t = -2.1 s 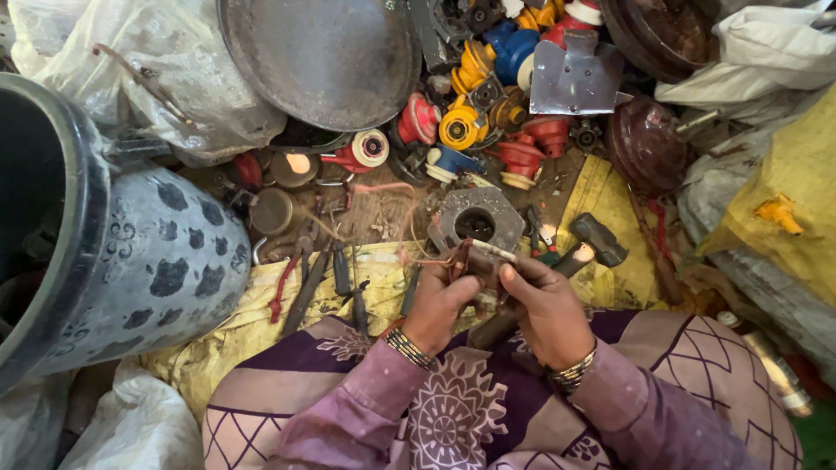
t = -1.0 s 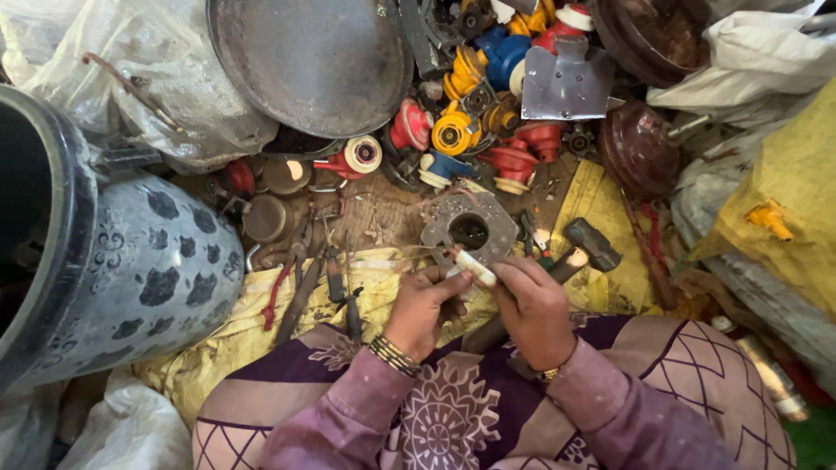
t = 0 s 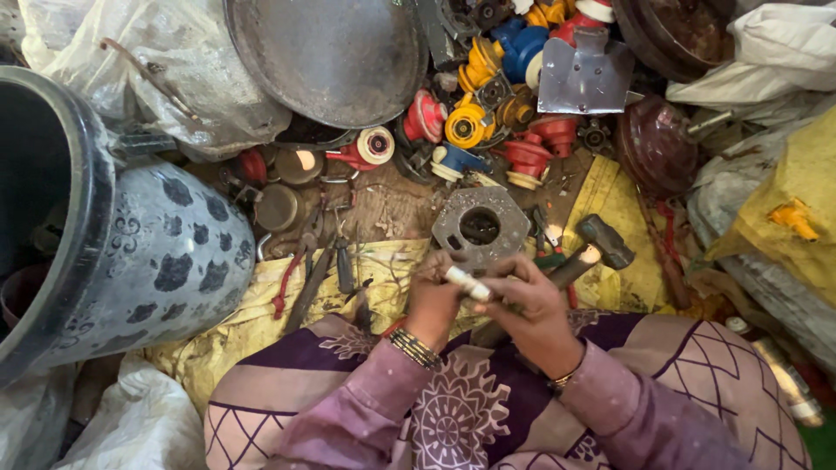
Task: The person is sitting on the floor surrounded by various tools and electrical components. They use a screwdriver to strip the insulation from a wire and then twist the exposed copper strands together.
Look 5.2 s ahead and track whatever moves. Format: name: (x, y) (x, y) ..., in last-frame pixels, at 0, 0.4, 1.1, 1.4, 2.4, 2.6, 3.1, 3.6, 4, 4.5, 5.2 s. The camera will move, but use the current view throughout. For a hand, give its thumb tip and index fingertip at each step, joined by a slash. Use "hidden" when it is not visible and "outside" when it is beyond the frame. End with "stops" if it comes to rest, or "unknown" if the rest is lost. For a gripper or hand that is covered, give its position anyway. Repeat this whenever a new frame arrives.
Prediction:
red copper wire coil: (470, 285) (497, 253) (526, 225) (517, 230) (493, 251) (483, 255) (484, 262) (479, 262) (532, 254) (519, 263) (509, 269)
small white insulation sleeve: (468, 283) (497, 275) (425, 247) (420, 247) hidden hidden hidden hidden hidden hidden hidden
left hand: (470, 279)/(466, 257) (494, 285)/(498, 262) (440, 253)/(436, 234) (432, 258)/(431, 229) (476, 252)/(485, 237) (468, 251)/(478, 243) (460, 244)/(472, 268) (452, 236)/(467, 257) (477, 349)/(471, 333) (475, 353)/(469, 328) (473, 282)/(471, 237)
right hand: (481, 300)/(477, 280) (523, 253)/(509, 252) (545, 228)/(535, 225) (541, 231)/(528, 223) (508, 264)/(498, 244) (507, 262)/(502, 242) (517, 256)/(499, 258) (512, 262)/(496, 250) (538, 251)/(522, 239) (541, 252)/(523, 251) (528, 262)/(509, 260)

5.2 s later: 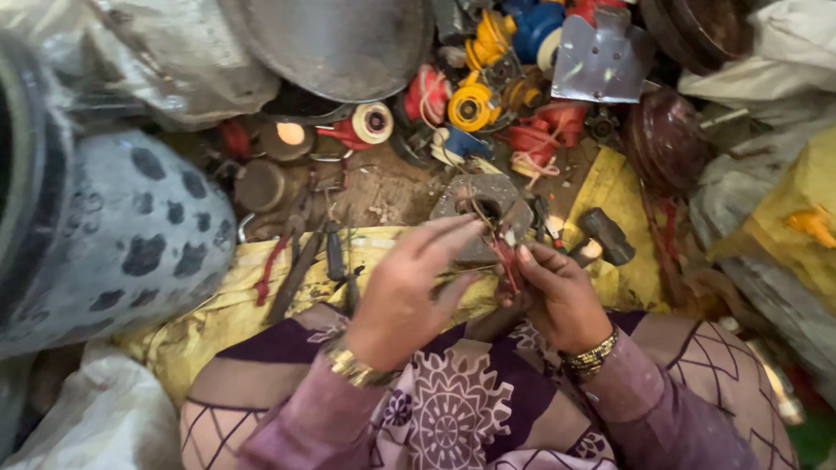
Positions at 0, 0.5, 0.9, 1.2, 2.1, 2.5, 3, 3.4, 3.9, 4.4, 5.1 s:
red copper wire coil: (507, 261) (534, 262) (637, 214) (591, 223) (487, 269) (462, 267) (431, 291) (455, 286) (495, 253) (468, 265) (434, 309)
left hand: (479, 276)/(480, 228) (506, 292)/(496, 293) (547, 391)/(550, 394) (445, 267)/(441, 263) (476, 244)/(470, 244) (456, 224)/(468, 227) (402, 211)/(408, 212) (337, 178)/(353, 185) (353, 201)/(337, 205) (408, 208)/(432, 216) (369, 190)/(387, 208)
right hand: (527, 254)/(507, 251) (538, 234)/(531, 242) (669, 184)/(638, 196) (626, 190)/(600, 204) (514, 239)/(512, 239) (467, 278)/(471, 273) (438, 315)/(453, 315) (476, 302)/(464, 309) (503, 266)/(494, 271) (469, 283)/(478, 284) (444, 331)/(455, 341)

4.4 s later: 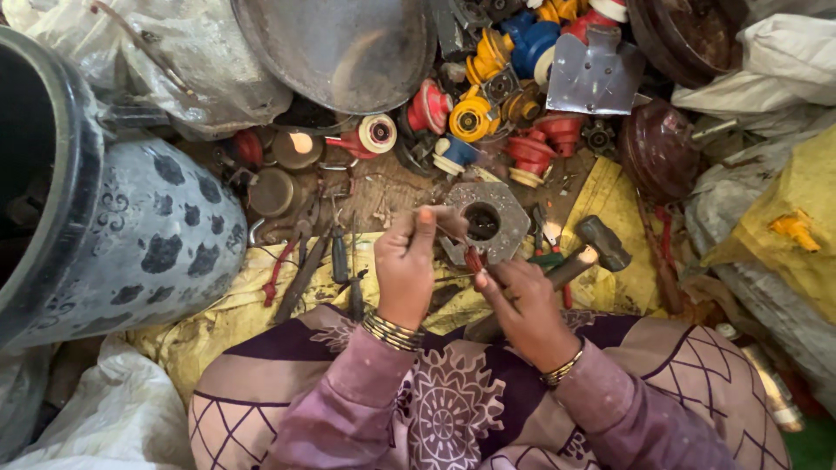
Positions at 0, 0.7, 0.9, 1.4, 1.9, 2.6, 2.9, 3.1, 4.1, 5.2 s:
red copper wire coil: (475, 264) (442, 306) (492, 280) (503, 275) (492, 272) (478, 274) (488, 266) (489, 270) (471, 274) (488, 257)
left hand: (419, 208)/(441, 217) (382, 193)/(399, 211) (400, 196)/(427, 193) (462, 229)/(462, 206) (447, 221)/(454, 222) (447, 224)/(450, 211) (452, 232)/(455, 210) (477, 257)/(489, 245) (467, 237)/(479, 234) (472, 240)/(464, 245)
right hand: (477, 282)/(485, 283) (452, 327)/(462, 337) (519, 262)/(518, 304) (535, 252)/(535, 296) (519, 266)/(499, 291) (494, 277)/(495, 299) (507, 265)/(497, 290) (507, 264)/(491, 280) (468, 296)/(472, 281) (477, 287)/(486, 272)

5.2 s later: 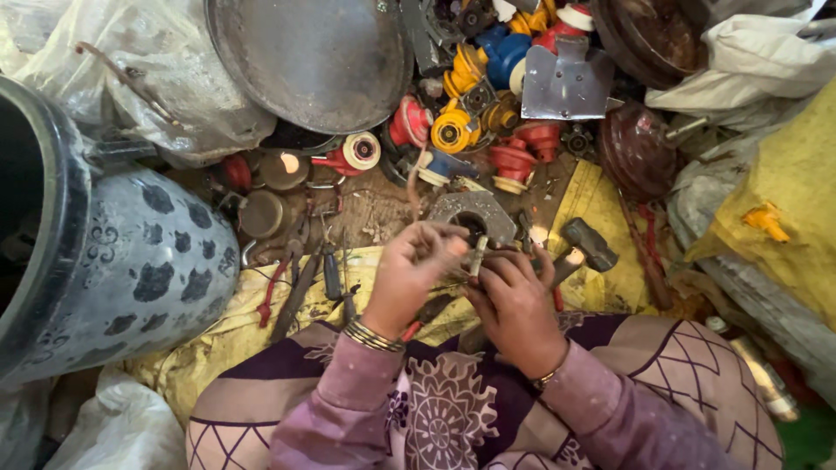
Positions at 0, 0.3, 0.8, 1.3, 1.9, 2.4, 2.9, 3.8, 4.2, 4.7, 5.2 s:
red copper wire coil: (473, 264) (480, 266) (491, 264) (487, 268) (481, 251) (475, 265) (479, 274) (465, 260) (464, 257) (464, 256) (471, 250)
left hand: (456, 248)/(448, 253) (474, 269)/(470, 253) (460, 259)/(465, 248) (456, 256)/(464, 245) (428, 233)/(450, 200) (403, 223)/(474, 212) (382, 231)/(481, 218) (383, 231)/(468, 213) (394, 233)/(466, 214) (402, 235)/(470, 219) (440, 238)/(473, 212)
right hand: (464, 294)/(472, 278) (468, 293)/(479, 276) (538, 243)/(511, 240) (534, 247)/(511, 244) (511, 270)/(512, 258) (510, 279)/(508, 284) (483, 309)/(485, 316) (494, 293)/(478, 288) (484, 298)/(459, 282) (480, 295)/(459, 275) (473, 292)/(471, 266)

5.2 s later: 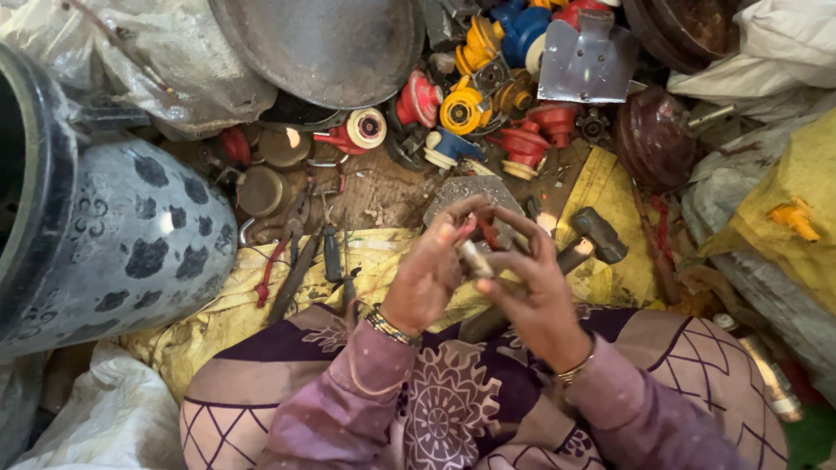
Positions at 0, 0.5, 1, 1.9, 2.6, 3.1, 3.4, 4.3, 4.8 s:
red copper wire coil: (478, 240) (486, 256) (476, 255) (506, 259) (513, 256) (514, 244) (502, 249) (351, 222) (342, 237)
long green-handled screwdriver: hidden hidden hidden hidden hidden hidden hidden (507, 263) (517, 232)
left hand: (446, 227)/(483, 200) (472, 234)/(472, 227) (461, 224)/(464, 225) (470, 240)/(470, 225) (484, 253)/(495, 245) (487, 248)/(499, 237) (453, 222)/(494, 237) (296, 178)/(338, 169) (293, 179)/(355, 175)
right hand: (478, 283)/(478, 256) (532, 243)/(496, 244) (518, 250)/(497, 246) (526, 248)/(504, 243) (522, 256)/(501, 243) (521, 254)/(499, 237) (513, 253)/(495, 241) (534, 262)/(537, 250) (525, 270)/(531, 246)

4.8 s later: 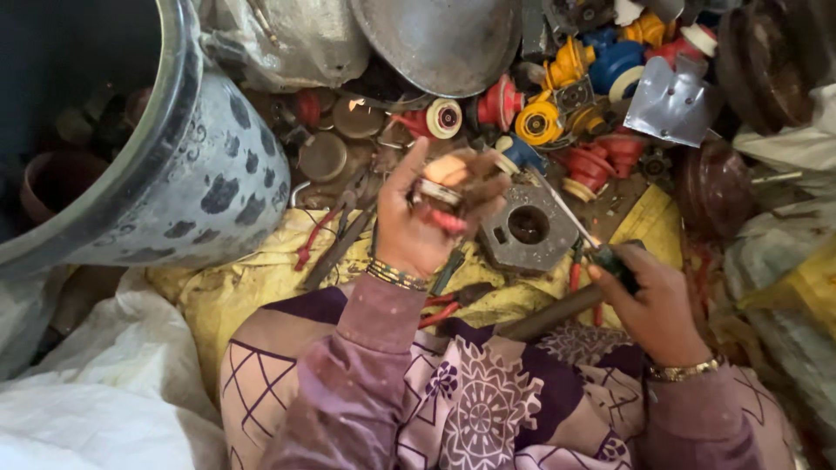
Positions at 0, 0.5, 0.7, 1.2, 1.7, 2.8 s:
red copper wire coil: (440, 206) (438, 217) (447, 223) (465, 200) (459, 193) (477, 206)
long green-handled screwdriver: (588, 240) (562, 266) (542, 285) (598, 239) (558, 276) (554, 292)
left hand: (409, 142)/(468, 150) (409, 151)/(470, 164) (425, 157)/(483, 175) (420, 170)/(449, 180) (421, 170)/(454, 180) (438, 176)/(489, 176)
right hand: (591, 276)/(600, 255) (585, 303)/(584, 269) (565, 312)/(553, 280) (615, 271)/(605, 244) (572, 311)/(576, 272) (567, 327)/(569, 282)

